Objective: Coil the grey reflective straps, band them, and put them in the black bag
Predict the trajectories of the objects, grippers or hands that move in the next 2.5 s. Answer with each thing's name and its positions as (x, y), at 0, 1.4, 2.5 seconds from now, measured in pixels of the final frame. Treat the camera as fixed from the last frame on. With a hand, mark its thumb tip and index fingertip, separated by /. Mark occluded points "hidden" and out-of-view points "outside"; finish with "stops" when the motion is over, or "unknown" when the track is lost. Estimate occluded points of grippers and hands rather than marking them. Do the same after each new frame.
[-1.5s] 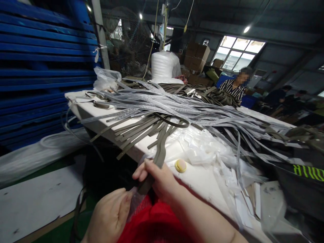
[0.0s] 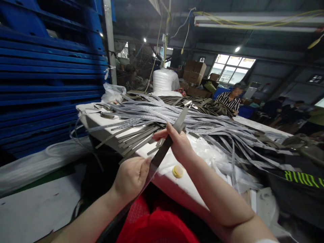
dark grey strap: (165, 147) (198, 88) (207, 131)
clear plastic sleeve: (148, 175) (122, 181) (165, 166)
left hand: (150, 160)/(150, 176) (218, 30)/(202, 100) outside/(261, 70)

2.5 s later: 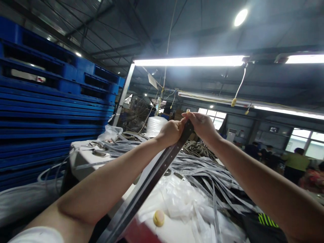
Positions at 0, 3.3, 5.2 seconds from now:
right hand: (186, 112)/(182, 118) (108, 173)/(106, 173) outside

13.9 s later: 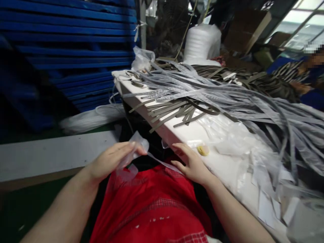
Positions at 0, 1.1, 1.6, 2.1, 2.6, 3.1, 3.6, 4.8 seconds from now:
clear plastic sleeve: (138, 147) (97, 154) (128, 161) (151, 154) (155, 148) (166, 164) (164, 171) (158, 161)
left hand: (139, 149)/(145, 156) (90, 140)/(104, 136) (128, 147)/(137, 148) (150, 159)/(157, 162) (155, 157)/(160, 159) (162, 172)/(169, 177) (164, 177)/(169, 185) (158, 172)/(164, 176)
right hand: (173, 163)/(170, 146) (139, 158)/(136, 155) (140, 170)/(132, 171) (158, 151)/(156, 152) (199, 153)/(201, 145) (179, 161)/(174, 152) (164, 167)/(164, 171) (158, 170)/(158, 171)

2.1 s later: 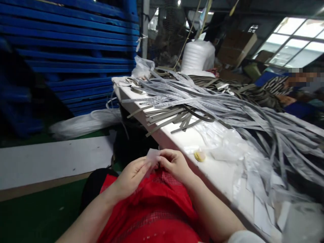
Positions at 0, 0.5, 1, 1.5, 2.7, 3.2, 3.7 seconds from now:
clear plastic sleeve: (152, 159) (156, 153) (166, 169) (164, 177) (159, 166) (152, 160) (147, 158)
dark grey strap: (205, 118) (205, 118) (205, 118) (205, 118) (205, 118) (205, 118) (190, 111)
left hand: (151, 164)/(158, 167) (156, 162)/(160, 165) (162, 177)/(169, 183) (165, 182)/(169, 191) (158, 177)/(164, 182) (154, 169)/(159, 175) (149, 169)/(156, 169)
right hand: (159, 156)/(156, 157) (198, 159)/(200, 151) (179, 166)/(174, 157) (165, 172)/(165, 177) (159, 175)/(159, 176) (187, 122)/(186, 127) (200, 103)/(196, 108)

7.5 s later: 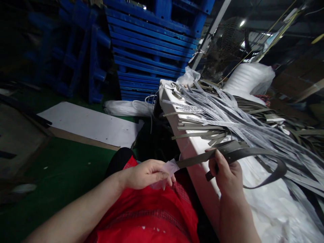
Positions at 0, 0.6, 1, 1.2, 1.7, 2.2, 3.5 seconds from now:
clear plastic sleeve: (168, 170) (158, 180) (170, 178) (173, 179) (167, 187) (173, 175) hidden
dark grey strap: (248, 153) (196, 141) (247, 166) (246, 168) (206, 149) (199, 151) (223, 162)
left hand: (171, 176)/(173, 188) (170, 170)/(170, 182) (175, 180)/(175, 189) (177, 183)/(177, 194) (180, 168)/(181, 181) (176, 175)/(185, 163) (185, 165)/(184, 173)
right hand: (216, 151)/(206, 152) (182, 159)/(174, 169) (262, 171)/(214, 160) (259, 174)/(214, 160) (188, 161)/(173, 150) (185, 162)/(178, 160) (201, 155)/(182, 155)

